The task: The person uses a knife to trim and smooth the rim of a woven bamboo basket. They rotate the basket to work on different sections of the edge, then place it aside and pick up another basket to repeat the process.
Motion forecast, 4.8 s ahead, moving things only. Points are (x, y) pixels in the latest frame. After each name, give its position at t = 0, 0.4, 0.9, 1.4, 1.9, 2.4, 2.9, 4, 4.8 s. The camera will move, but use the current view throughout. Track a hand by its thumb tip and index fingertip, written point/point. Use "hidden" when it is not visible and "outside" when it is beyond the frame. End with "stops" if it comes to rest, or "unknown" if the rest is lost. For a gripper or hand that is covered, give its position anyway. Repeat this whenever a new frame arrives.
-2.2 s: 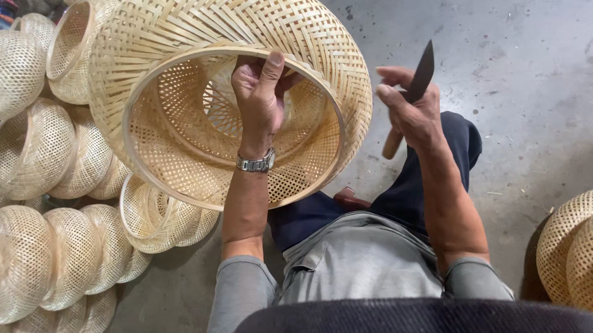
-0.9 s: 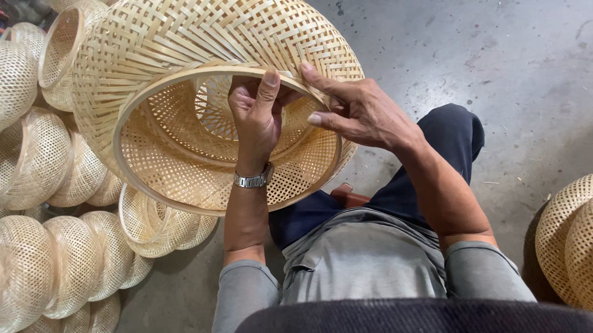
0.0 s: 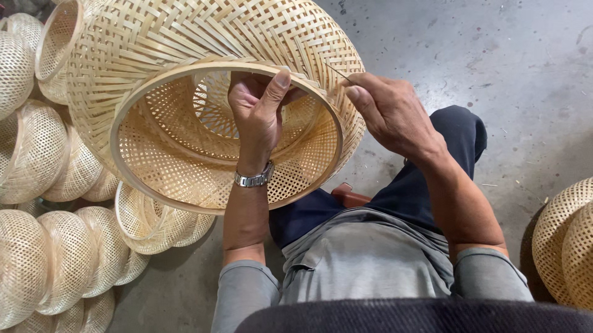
knife with wooden handle: (352, 82) (363, 107) (363, 106) (362, 107) (360, 112) (358, 99) (381, 109) (359, 78) (372, 89)
left hand: (283, 76)/(279, 69) (285, 80)/(285, 68) (288, 79)/(290, 71) (289, 79)/(291, 70) (291, 78)/(291, 66) (288, 81)/(287, 73) (297, 83)/(297, 78) (295, 83)/(283, 62) (286, 81)/(288, 73)
right hand: (352, 88)/(343, 82) (332, 112)/(320, 79) (335, 110)/(322, 71) (334, 112)/(322, 69) (330, 123)/(319, 72) (348, 100)/(330, 80) (338, 93)/(356, 101) (337, 73)/(352, 94) (342, 87)/(335, 73)

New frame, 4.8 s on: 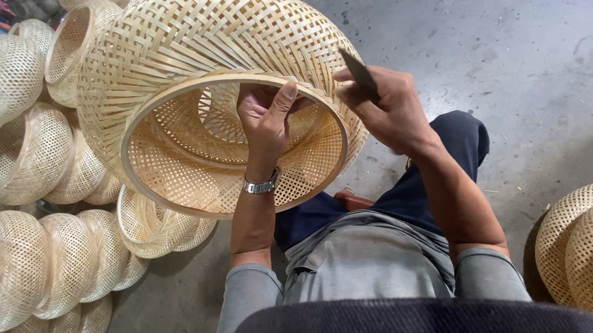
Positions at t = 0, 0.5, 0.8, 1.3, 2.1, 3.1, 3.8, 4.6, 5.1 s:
knife with wooden handle: (372, 94) (352, 99) (352, 99) (356, 97) (381, 70) (355, 120) (390, 115) (374, 114) (363, 93)
left hand: (289, 86)/(291, 78) (291, 88)/(285, 72) (291, 89)/(283, 70) (289, 89)/(282, 75) (234, 94)/(241, 87) (219, 63)/(223, 46) (234, 86)/(215, 64) (243, 89)/(220, 68) (237, 91)/(215, 64)
right hand: (343, 92)/(336, 79) (324, 102)/(309, 66) (323, 104)/(307, 66) (328, 98)/(313, 61) (340, 98)/(353, 26) (331, 119)/(340, 73) (346, 100)/(360, 101) (336, 95)/(351, 105) (333, 84)/(350, 107)

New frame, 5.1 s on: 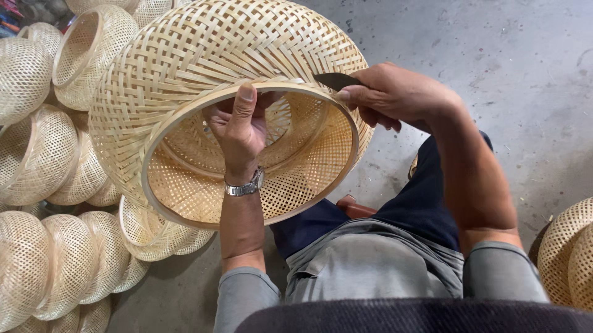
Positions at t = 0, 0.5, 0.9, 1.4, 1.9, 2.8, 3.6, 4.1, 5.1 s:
round woven bamboo basket: (231, 111) (232, 110) (229, 111) (230, 110) (230, 110) (231, 112) (240, 111) stops
knife with wooden handle: (371, 97) (383, 93) (369, 100) (365, 101) (368, 98) (393, 104) (394, 103) (383, 107) (385, 95)
left hand: (247, 90)/(227, 64) (247, 87)/(224, 61) (250, 86)/(235, 62) (250, 86)/(244, 66) (252, 87)/(240, 66) (245, 87)/(247, 67) (275, 85)/(275, 69) (278, 87)/(273, 68) (275, 87)/(274, 74)
right hand: (341, 88)/(357, 111) (352, 96)/(350, 84) (340, 95)/(324, 64) (336, 99)/(317, 61) (347, 86)/(328, 60) (349, 96)/(350, 64) (336, 91)/(357, 93) (340, 83)/(360, 102) (365, 99)/(375, 100)

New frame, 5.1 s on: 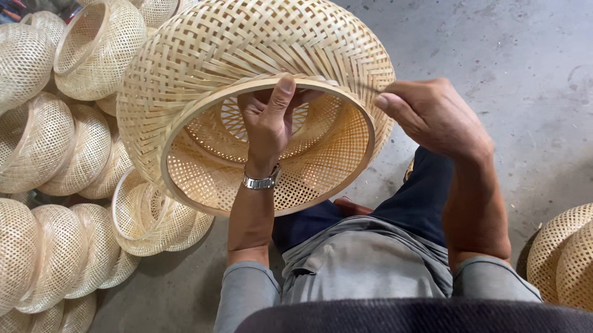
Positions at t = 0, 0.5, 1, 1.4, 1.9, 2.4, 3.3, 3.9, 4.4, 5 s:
round woven bamboo basket: (256, 104) (259, 104) (257, 102) (256, 102) (257, 102) (269, 102) (259, 99) stops
knife with wooden handle: (394, 98) (382, 98) (377, 95) (385, 94) hidden hidden (406, 111) (390, 119) (386, 90) (409, 91)
left hand: (288, 83)/(288, 70) (297, 85)/(302, 69) (292, 80)/(298, 65) (291, 81)/(293, 63) (295, 77)/(300, 74) (223, 89)/(230, 83) (256, 65)/(245, 35) (257, 69)/(252, 43) (255, 69)/(249, 41) (247, 64)/(232, 36)
right hand: (375, 100)/(383, 102) (346, 98)/(333, 72) (347, 98)/(332, 66) (346, 99)/(335, 64) (339, 103)/(345, 53) (362, 106)/(386, 18) (368, 93)/(383, 104) (362, 91)/(374, 109) (370, 78)/(370, 100) (366, 81)/(382, 92)

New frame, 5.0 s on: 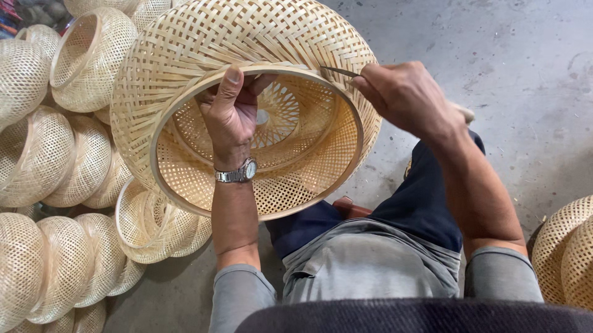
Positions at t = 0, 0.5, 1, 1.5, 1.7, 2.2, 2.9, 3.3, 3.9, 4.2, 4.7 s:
round woven bamboo basket: (246, 106) (243, 107) (240, 108) (248, 107) (248, 107) (263, 105) stops
knife with wooden handle: (397, 91) (384, 102) (377, 104) (369, 100) (366, 97) (392, 72) (415, 126) (412, 124) (391, 124) (386, 96) (400, 99)
left hand: (234, 72)/(218, 44) (233, 75)/(221, 46) (233, 75)/(225, 50) (242, 74)/(239, 53) (243, 73)/(241, 54) (238, 82)/(240, 53) (237, 64)/(239, 51) (249, 72)/(245, 49) (250, 74)/(243, 49) (250, 73)/(246, 49) (250, 74)/(233, 45)
right hand: (353, 83)/(370, 93) (347, 100)/(337, 77) (341, 104)/(327, 69) (335, 106)/(328, 66) (336, 102)/(329, 66) (352, 104)/(385, 22) (380, 104)/(385, 104) (366, 102)/(384, 114) (361, 95)/(373, 113) (372, 85)/(376, 111) (379, 96)/(380, 104)

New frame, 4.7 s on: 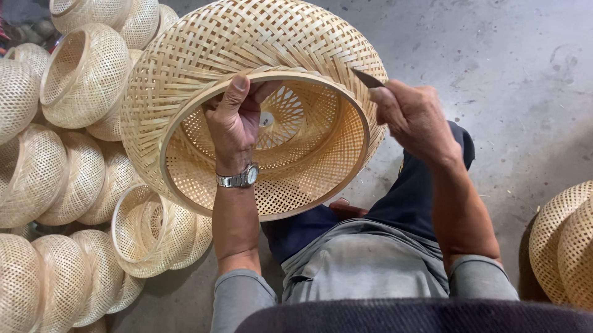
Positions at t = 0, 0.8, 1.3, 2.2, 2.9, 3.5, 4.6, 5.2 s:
round woven bamboo basket: (254, 107) (254, 109) (253, 109) (228, 107) (227, 106) (238, 110) (240, 102) (235, 107)
knife with wooden handle: (391, 95) (397, 83) (401, 76) (377, 106) (376, 106) hidden (390, 101) (367, 102)
left hand: (240, 79)/(222, 52) (241, 82)/(233, 58) (235, 80)/(222, 54) (231, 79)/(236, 64) (232, 81)/(236, 67) (260, 87)/(262, 80) (251, 75)/(248, 63) (255, 82)/(253, 73)
right hand: (370, 94)/(372, 102) (338, 104)/(332, 72) (358, 79)/(369, 44) (338, 109)/(337, 78) (338, 113)/(334, 82) (334, 88)/(357, 25) (362, 97)/(374, 75) (328, 108)/(328, 78)

